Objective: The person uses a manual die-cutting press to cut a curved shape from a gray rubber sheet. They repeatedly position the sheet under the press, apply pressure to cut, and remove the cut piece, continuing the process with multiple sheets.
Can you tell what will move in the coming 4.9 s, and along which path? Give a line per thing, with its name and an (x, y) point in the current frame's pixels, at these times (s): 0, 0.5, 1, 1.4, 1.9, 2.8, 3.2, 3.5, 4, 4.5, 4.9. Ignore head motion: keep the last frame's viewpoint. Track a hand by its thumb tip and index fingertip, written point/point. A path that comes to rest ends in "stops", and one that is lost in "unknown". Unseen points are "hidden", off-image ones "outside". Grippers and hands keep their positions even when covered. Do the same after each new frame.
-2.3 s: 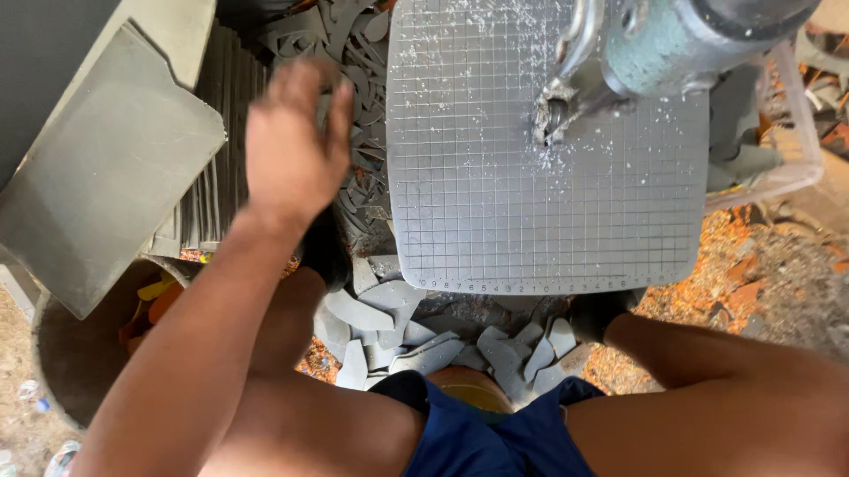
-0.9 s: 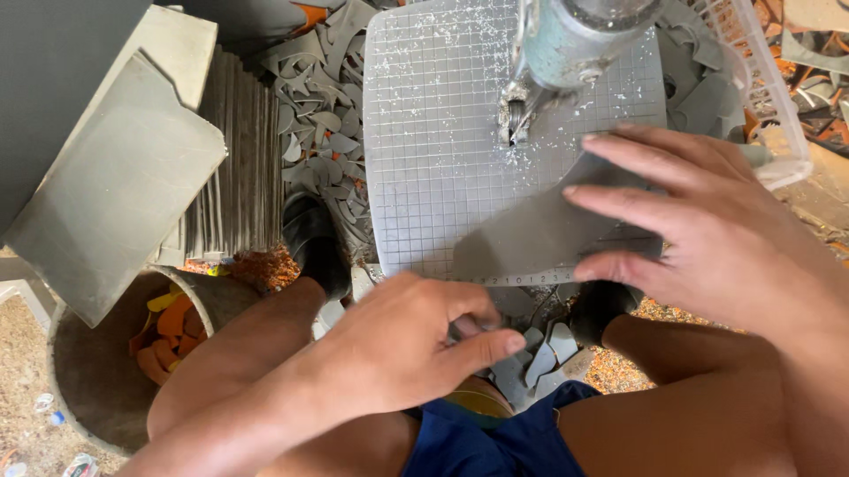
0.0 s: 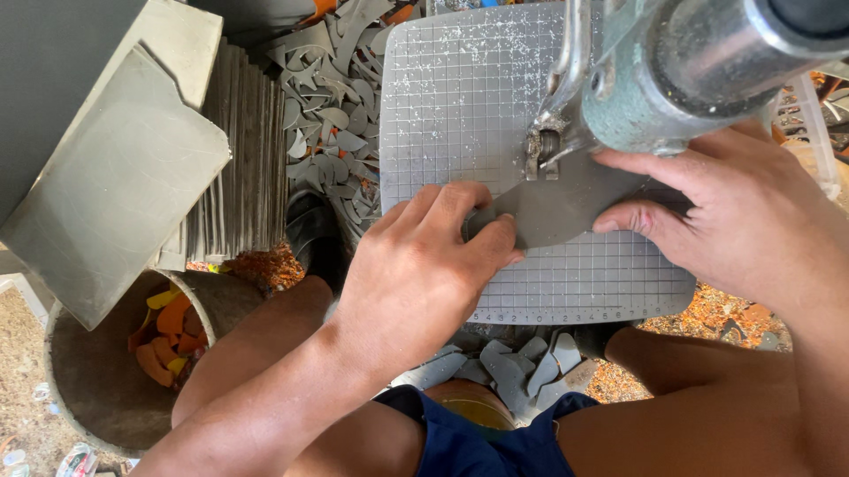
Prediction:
curved gray rubber piece: (570, 201) (567, 194) (562, 190) (557, 187) (571, 194) (574, 197) (565, 198) (555, 195) (552, 189) (549, 185) (544, 172)
left hand: (516, 263)/(498, 237) (491, 239)/(487, 233) (489, 213)/(466, 184) (475, 179)/(437, 136) (534, 291)/(493, 216) (538, 269)/(489, 176) (537, 252)/(485, 159) (537, 235)/(486, 144) (551, 250)/(498, 184) (607, 280)/(520, 225) (587, 260)/(510, 213)
right hand: (608, 229)/(607, 155) (600, 222)/(608, 153) (581, 230)/(613, 169) (541, 234)/(608, 182) (638, 246)/(621, 198) (608, 263)/(614, 205) (589, 271)/(603, 215) (566, 271)/(591, 216) (594, 256)/(595, 208) (607, 220)/(586, 162) (598, 231)/(591, 168)

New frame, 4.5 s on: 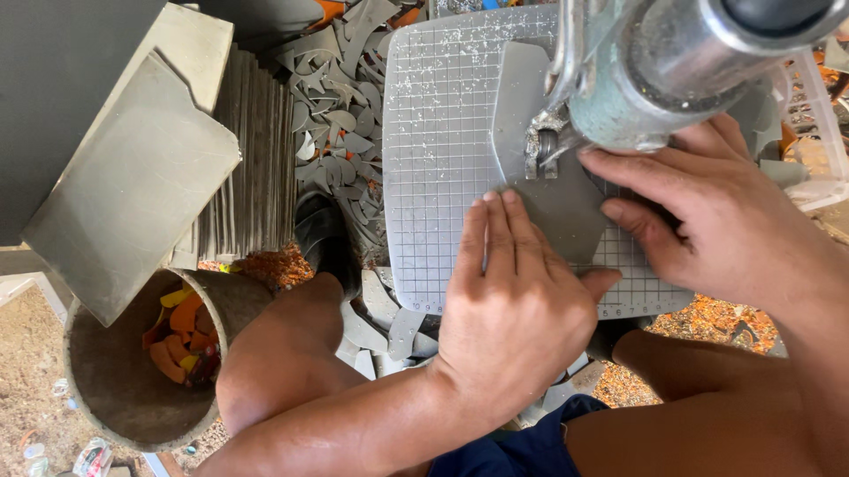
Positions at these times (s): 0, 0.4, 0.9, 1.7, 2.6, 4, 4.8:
curved gray rubber piece: (550, 179) (546, 165) (547, 146) (554, 123) (561, 101) (561, 101) (567, 98)
left hand: (609, 273)/(521, 218) (588, 253)/(511, 207) (573, 243)/(507, 209) (543, 243)/(497, 184) (528, 220)/(501, 180) (509, 191)/(502, 140) (504, 167)/(505, 113)
right hand: (610, 214)/(588, 156) (601, 225)/(593, 162) (591, 217)/(590, 158) (599, 209)/(588, 159) (594, 203)/(591, 145) (592, 211)/(587, 154) (589, 223)/(582, 164)

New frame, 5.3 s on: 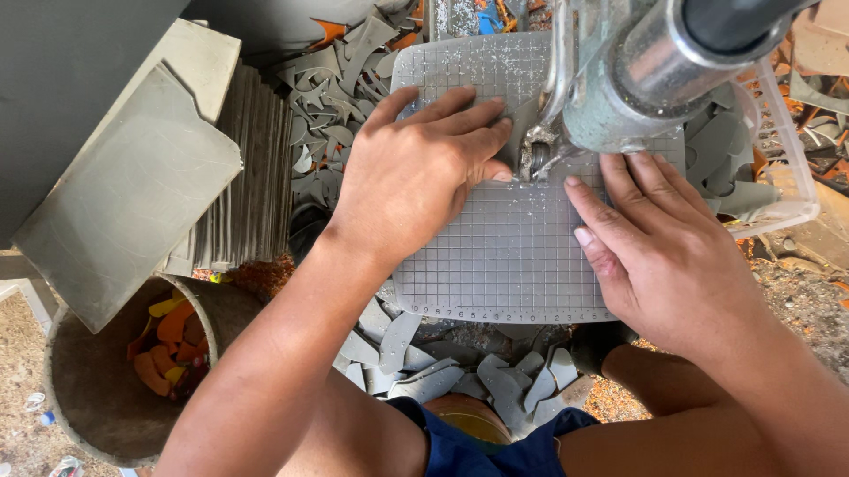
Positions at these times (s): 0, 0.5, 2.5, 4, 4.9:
curved gray rubber piece: hidden hidden (611, 328) (565, 205) (559, 196)
left hand: (507, 176)/(502, 124) (508, 171)/(504, 118) (544, 338)/(560, 336) (513, 256)/(502, 223) (481, 219)/(463, 184)

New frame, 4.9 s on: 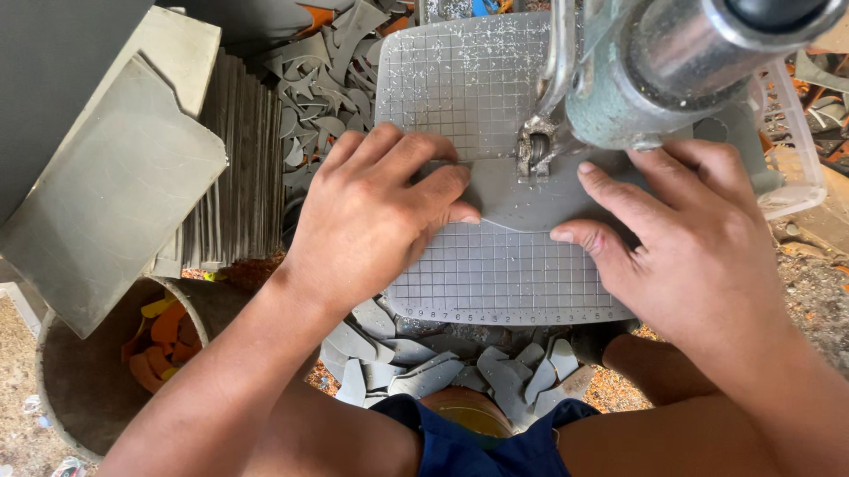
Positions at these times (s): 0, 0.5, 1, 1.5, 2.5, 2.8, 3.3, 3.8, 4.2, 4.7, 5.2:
curved gray rubber piece: (554, 192) (547, 188) (545, 185) (555, 192) (555, 193) (548, 188) (543, 178) (545, 173) (540, 158) (540, 149) (541, 139)
left hand: (473, 218)/(454, 181) (469, 198)/(442, 159) (475, 188)/(438, 156) (551, 298)/(484, 194) (543, 272)/(478, 165) (537, 263)/(478, 153) (532, 250)/(478, 131) (521, 236)/(483, 103) (529, 252)/(476, 177) (552, 244)/(493, 212) (540, 241)/(489, 198)
right hand: (561, 240)/(592, 172) (547, 237)/(593, 176) (554, 244)/(588, 180) (632, 242)/(617, 208) (594, 262)/(599, 217) (582, 265)/(594, 220) (554, 270)/(578, 223) (530, 266)/(563, 223) (563, 247)/(571, 206) (572, 234)/(581, 201) (569, 229)/(577, 198)

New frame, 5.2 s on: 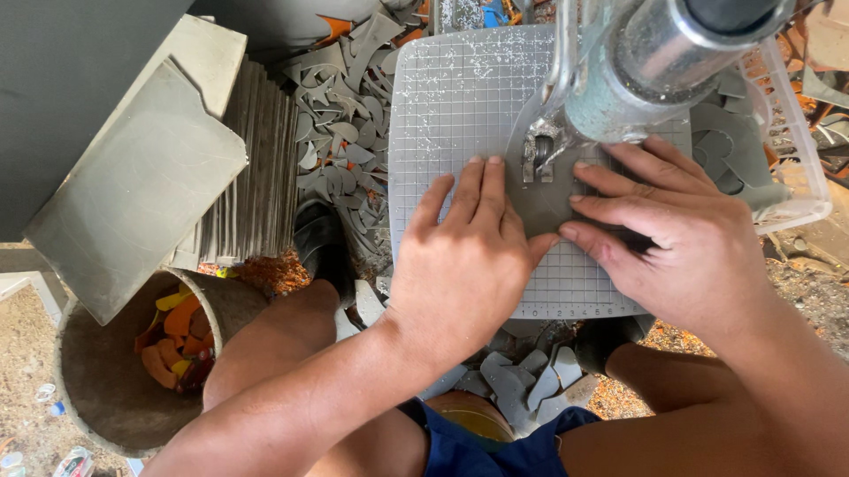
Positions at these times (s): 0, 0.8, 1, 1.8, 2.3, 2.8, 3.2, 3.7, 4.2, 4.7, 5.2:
curved gray rubber piece: (547, 146) (551, 140) (554, 138) (567, 133) (573, 130) (583, 129) (591, 126) (595, 126) (601, 124) (595, 124) (592, 124)
left hand: (544, 245)/(495, 202) (524, 232)/(486, 181) (522, 229)/(488, 173) (517, 222)/(487, 159) (514, 213)/(489, 152) (513, 208)/(493, 147) (512, 201)/(493, 136) (511, 197)/(495, 131) (514, 190)/(498, 123) (513, 187)/(497, 119) (514, 184)/(498, 116)
right hand: (573, 234)/(581, 204) (587, 251)/(596, 234) (588, 250)/(596, 232) (584, 246)/(594, 231) (587, 244)/(594, 229) (583, 244)/(596, 230) (585, 244)/(595, 228) (581, 247)/(593, 230) (580, 246)/(591, 229) stops

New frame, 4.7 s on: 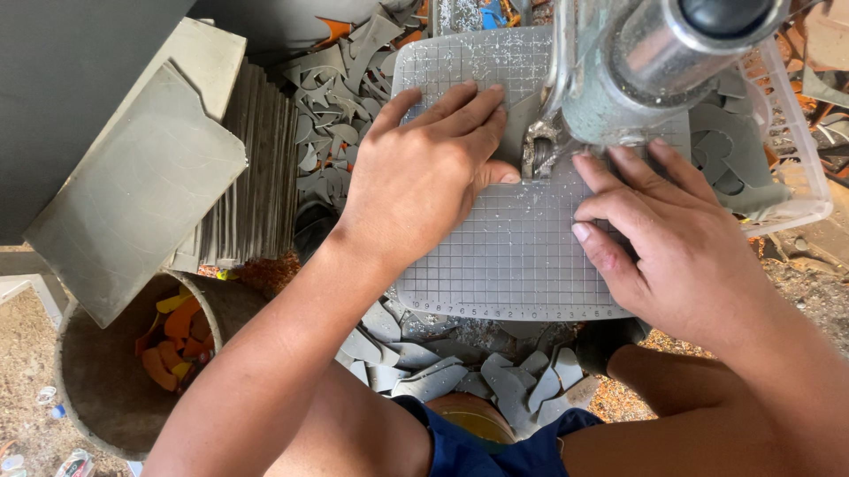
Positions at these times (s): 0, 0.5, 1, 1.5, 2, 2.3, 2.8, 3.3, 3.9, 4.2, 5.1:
curved gray rubber piece: hidden hidden hidden hidden hidden hidden hidden (597, 357) (576, 225) (567, 206) (566, 191)
left hand: (514, 179)/(499, 113) (515, 176)/(499, 109) (515, 172)/(497, 105) (506, 146)/(490, 92) (375, 127)/(355, 106) (361, 315)/(357, 308) (413, 302)/(412, 290) (546, 353)/(539, 357) (513, 299)/(511, 227) (498, 266)/(498, 232) (496, 241)/(493, 219)
right hand: (582, 232)/(591, 218) (579, 233)/(589, 216) (579, 229)/(588, 213) (641, 130)/(650, 75) unknown

